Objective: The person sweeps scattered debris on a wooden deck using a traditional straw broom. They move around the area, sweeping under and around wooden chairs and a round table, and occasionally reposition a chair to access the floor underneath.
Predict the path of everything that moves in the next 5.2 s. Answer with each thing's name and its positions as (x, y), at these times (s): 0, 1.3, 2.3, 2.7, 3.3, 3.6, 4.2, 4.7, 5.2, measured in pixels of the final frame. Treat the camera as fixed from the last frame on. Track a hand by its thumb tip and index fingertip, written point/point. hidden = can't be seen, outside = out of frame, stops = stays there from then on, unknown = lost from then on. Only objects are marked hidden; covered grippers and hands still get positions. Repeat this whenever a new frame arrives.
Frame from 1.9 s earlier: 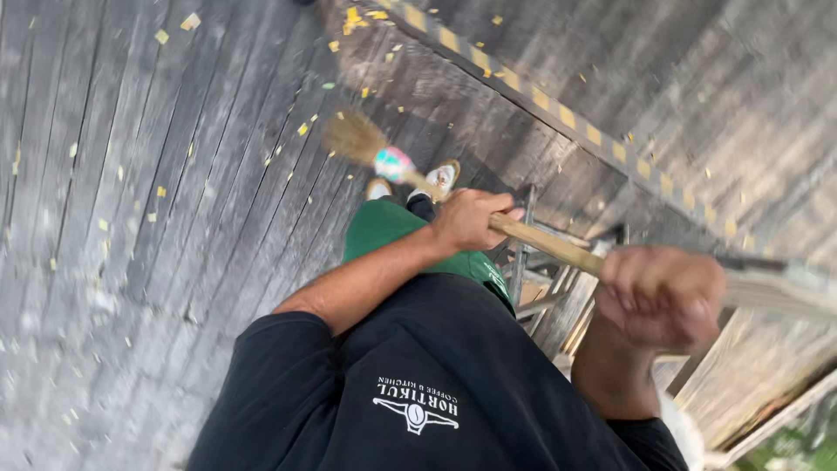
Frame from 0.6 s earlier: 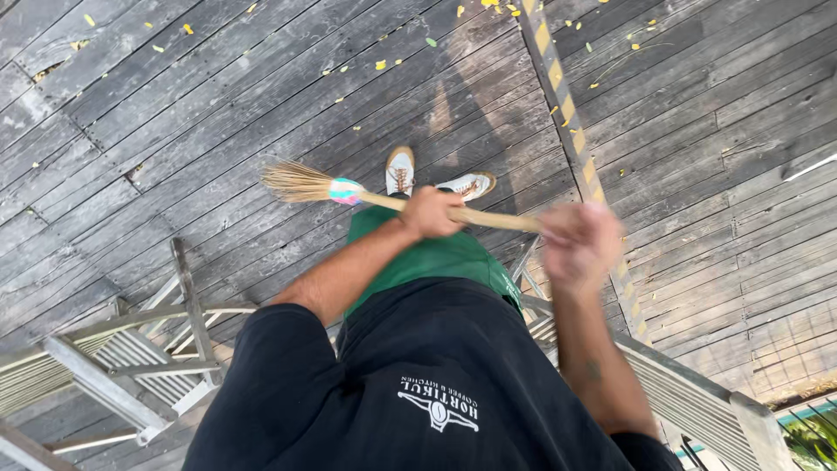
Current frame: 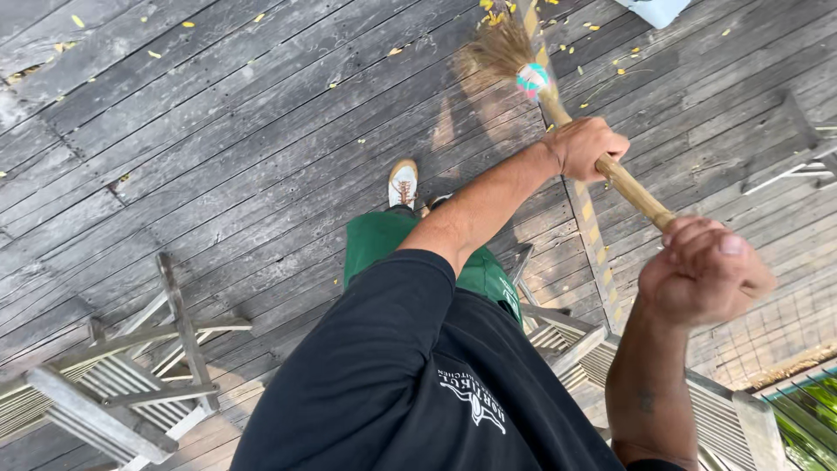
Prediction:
straw broom with bamboo handle: (582, 141) (636, 42) outside outside outside outside outside outside outside
left hand: (612, 169)/(605, 159) (656, 93)/(647, 80) (220, 20)/(202, 14) outside outside outside outside outside outside
right hand: (737, 243)/(702, 281) outside/(805, 160) outside outside unknown

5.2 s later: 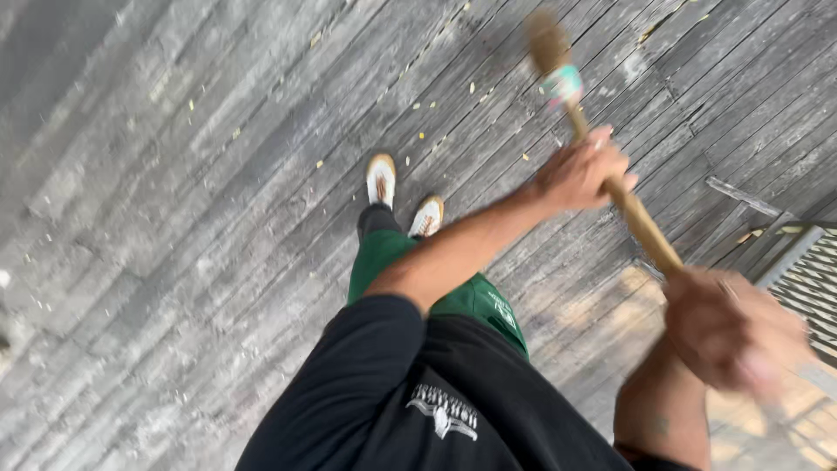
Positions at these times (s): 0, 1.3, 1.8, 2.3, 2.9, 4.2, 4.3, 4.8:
straw broom with bamboo handle: (599, 164) (587, 173) (771, 174) (796, 142) (833, 200) outside outside outside
left hand: (625, 183)/(599, 181) (580, 194)/(575, 187) (771, 188)/(760, 185) (773, 149)/(753, 156) (787, 216)/(766, 218) outside outside outside
right hand: (674, 282)/(661, 294) (771, 228)/(743, 250) outside outside outside outside outside outside

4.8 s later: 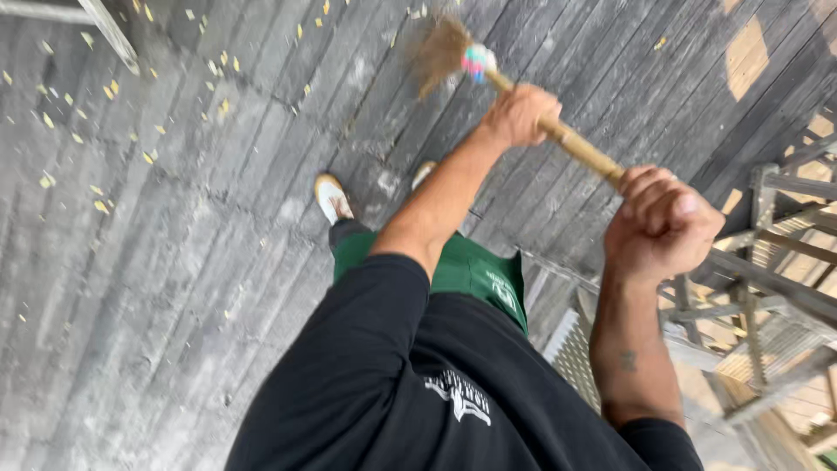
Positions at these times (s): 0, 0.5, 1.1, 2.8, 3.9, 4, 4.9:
straw broom with bamboo handle: (536, 118) (478, 190) (336, 86) (169, 111) outside outside outside
left hand: (550, 123)/(545, 124) (500, 175)/(482, 182) (393, 84)/(376, 90) (235, 108)/(224, 113) (41, 138)/(20, 125) (66, 119)/(48, 106) (42, 77)/(27, 73)
right hand: (683, 205)/(654, 238) (752, 228)/(723, 246) (465, 98)/(447, 97) (262, 61)/(246, 53) outside outside outside

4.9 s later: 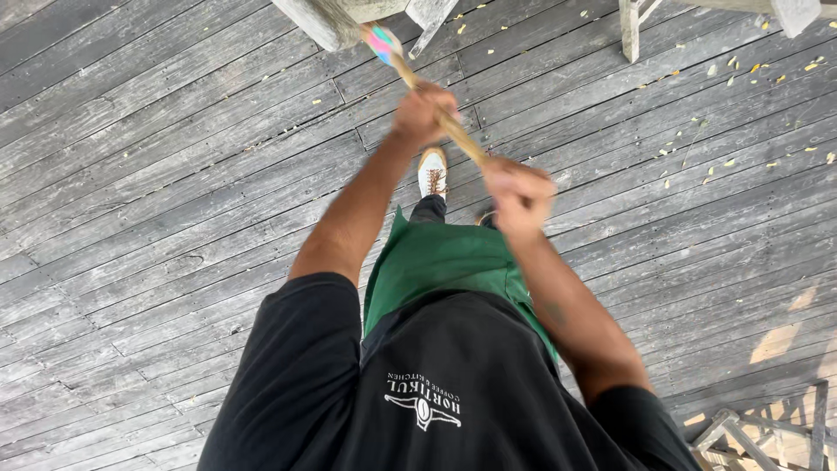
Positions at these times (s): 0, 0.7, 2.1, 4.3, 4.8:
straw broom with bamboo handle: (421, 94) (366, 168) (803, 254) (676, 25) outside
left hand: (457, 119)/(452, 111) (405, 174)/(409, 165) (430, 54)/(432, 4) (662, 55)/(627, 61) (598, 29)/(592, 6)
right hand: (499, 183)/(503, 188) (483, 242)/(494, 249) outside outside (710, 68)/(704, 74)

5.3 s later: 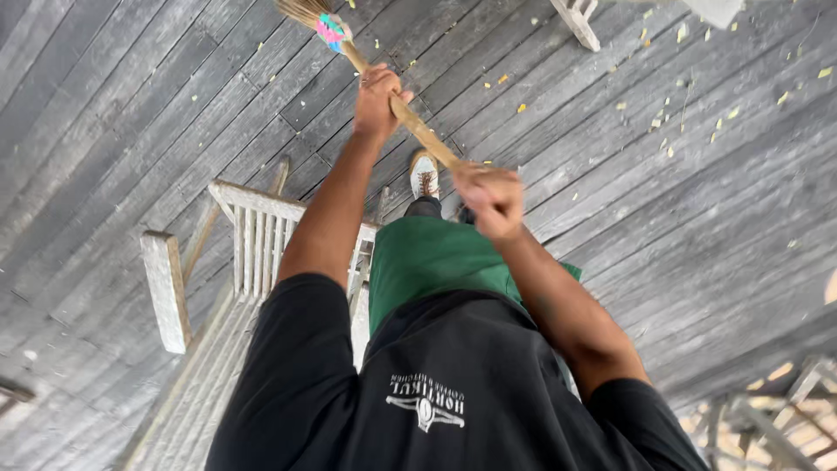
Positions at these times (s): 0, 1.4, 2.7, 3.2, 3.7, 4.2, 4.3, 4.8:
straw broom with bamboo handle: (382, 92) (683, 261) (792, 227) (747, 337) outside outside outside outside
left hand: (419, 92)/(406, 96) (660, 246)/(643, 240) (746, 214)/(731, 211) (667, 322)/(663, 318) (816, 187)/(812, 178) (801, 157)/(795, 156) (827, 141)/(824, 140) outside
right hand: (482, 199)/(491, 210) outside outside outside outside outside outside outside

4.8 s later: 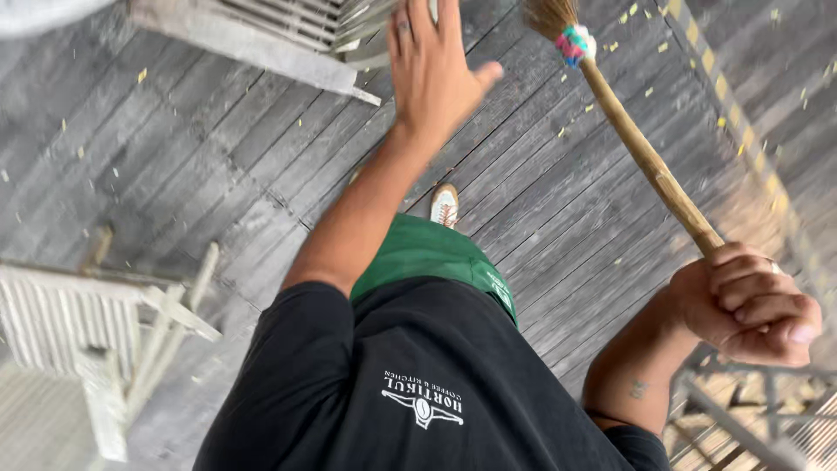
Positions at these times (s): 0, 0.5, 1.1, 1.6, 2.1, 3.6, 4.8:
straw broom with bamboo handle: (628, 131) (608, 173) (529, 156) (445, 137) (137, 80) (267, 21) outside
slatted wooden armchair: (281, 33) (313, 98) (265, 298) (255, 320) stops
left hand: (485, 62)/outside (210, 193)/(209, 164) outside (324, 239)/(277, 216) (205, 65)/(195, 76) (320, 39)/(317, 33) (609, 24)/(613, 20)
right hand: (804, 329)/(755, 314) outside/(801, 243) unknown

